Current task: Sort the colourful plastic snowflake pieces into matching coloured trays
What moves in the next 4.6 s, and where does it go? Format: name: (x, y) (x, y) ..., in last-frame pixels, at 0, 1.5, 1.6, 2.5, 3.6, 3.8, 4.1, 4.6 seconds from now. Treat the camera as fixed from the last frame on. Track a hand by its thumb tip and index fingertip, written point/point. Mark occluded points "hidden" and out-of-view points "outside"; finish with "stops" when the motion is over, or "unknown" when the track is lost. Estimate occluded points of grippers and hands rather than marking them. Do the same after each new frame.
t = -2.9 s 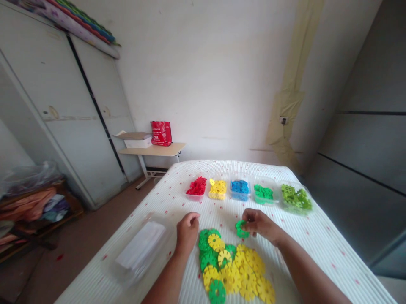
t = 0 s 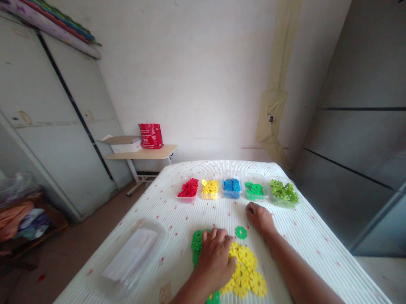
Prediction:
pile of yellow and green snowflake pieces: (240, 269) (240, 269) (240, 269) (240, 269) (240, 269) (240, 269) (222, 273) (223, 257)
green snowflake piece: (214, 297) (214, 297) (214, 297) (214, 297) (214, 297) (214, 297) (214, 297) (211, 289)
left hand: (234, 259)/(237, 243) (206, 188)/(202, 184) (203, 199)/(202, 196) (190, 227)/(194, 225) (191, 227)/(194, 226) (191, 228)/(195, 226) (192, 229)/(195, 225) outside/(215, 248)
right hand: (251, 212)/(247, 213) (251, 212)/(247, 213) (251, 212)/(247, 213) (234, 254)/(219, 248) (251, 216)/(253, 214) (252, 259)/(243, 241) (247, 303)/(230, 251) (242, 226)/(240, 223)

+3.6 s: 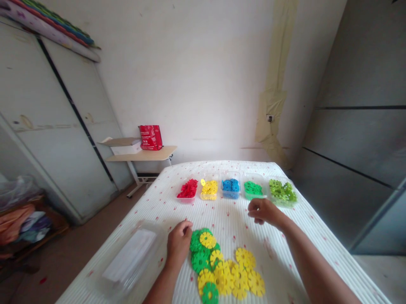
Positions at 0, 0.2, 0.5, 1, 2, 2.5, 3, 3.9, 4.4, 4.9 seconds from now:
pile of yellow and green snowflake pieces: (226, 269) (226, 269) (218, 273) (220, 257) (226, 249) stops
yellow snowflake piece: (207, 240) (207, 240) (207, 240) (212, 235) (220, 230) (224, 227) (227, 219) (206, 184) hidden hidden
green snowflake piece: (210, 294) (210, 294) (210, 294) (210, 289) (221, 272) stops
left hand: (189, 228)/(193, 226) (189, 228)/(194, 226) (191, 229)/(194, 226) outside/(214, 248) (216, 230)/(214, 229) (219, 227)/(219, 225) (224, 219)/(231, 213) (206, 188)/(206, 182) (195, 221)/(200, 217) (194, 219)/(198, 217)
right hand: (249, 216)/(251, 214) (250, 258)/(242, 240) (246, 302)/(229, 251) (240, 226)/(239, 223) (248, 224)/(247, 229) (250, 225)/(246, 229) (249, 225)/(246, 229) (249, 226)/(246, 229) (249, 226)/(245, 224) (226, 217)/(217, 211)

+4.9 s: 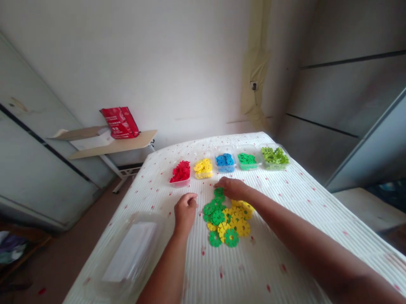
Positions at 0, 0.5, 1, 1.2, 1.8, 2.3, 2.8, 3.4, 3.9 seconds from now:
green snowflake piece: (219, 191) (232, 192) (247, 159) hidden hidden hidden hidden hidden hidden
bunch of yellow snowflake pieces: hidden hidden hidden (230, 214) (230, 214) (230, 216) (233, 223) (231, 227) hidden
left hand: (193, 200)/(197, 196) (193, 200)/(197, 197) (193, 200)/(198, 197) (194, 201)/(199, 198) (226, 218)/(227, 205) (221, 218)/(226, 214) (227, 222)/(233, 223) (229, 230)/(235, 228) unknown
right hand: (225, 190)/(215, 187) (238, 193)/(236, 192) (254, 155)/(254, 151) (254, 177)/(254, 181) (254, 183)/(253, 186) stops

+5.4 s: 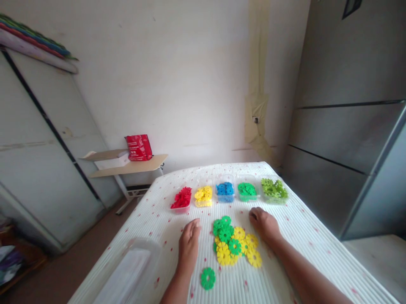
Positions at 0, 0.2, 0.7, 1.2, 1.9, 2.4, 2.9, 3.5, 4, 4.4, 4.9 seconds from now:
bunch of green snowflake pieces: (226, 220) (226, 220) (225, 218) (225, 214) (217, 223) (220, 223) (228, 224) (234, 248) (237, 244) (243, 226) (246, 189)
right hand: (253, 215)/(251, 218) (252, 215)/(250, 218) (228, 220)/(224, 217) (229, 214)/(227, 214) (220, 220)/(217, 222) (222, 223)/(220, 220) (230, 227)/(225, 218) (242, 252)/(230, 246) (243, 246)/(238, 239) (246, 228)/(243, 220) (253, 191)/(256, 184)

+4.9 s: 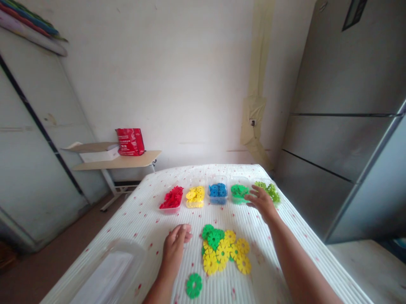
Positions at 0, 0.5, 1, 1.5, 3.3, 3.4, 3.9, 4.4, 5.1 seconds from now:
bunch of yellow snowflake pieces: (210, 260) (210, 260) (211, 259) (210, 262) hidden (196, 196) hidden hidden hidden
bunch of green snowflake pieces: hidden hidden hidden hidden (215, 234) (215, 234) (215, 234) (215, 234) (227, 220)
left hand: (187, 225)/(191, 229) (197, 235)/(198, 237) (205, 271)/(209, 250) (203, 267)/(207, 260) unknown
right hand: (247, 195)/(250, 188) (244, 209)/(243, 210) (246, 223)/(243, 225) (245, 223)/(243, 225) (245, 222)/(243, 224) (245, 222)/(243, 225) (238, 220)/(237, 223) (214, 243)/(211, 231) (226, 220)/(226, 217)

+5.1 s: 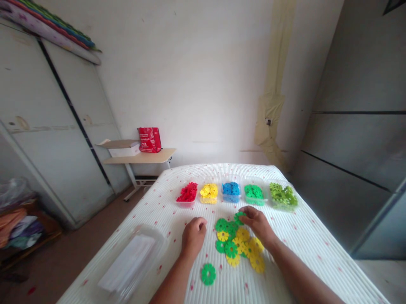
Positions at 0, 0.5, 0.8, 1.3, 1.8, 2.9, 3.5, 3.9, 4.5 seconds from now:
bunch of green snowflake pieces: (240, 218) (233, 226) (233, 226) (233, 226) (233, 227) (239, 215) (252, 203) (254, 193) (254, 193)
right hand: (240, 217)/(239, 214) (238, 226)/(233, 219) (238, 227)/(234, 223) (238, 229)/(234, 224) (238, 230)/(233, 224) (244, 222)/(245, 214) (254, 209)/(255, 203) (261, 184)/(259, 182) (266, 221)/(264, 224)

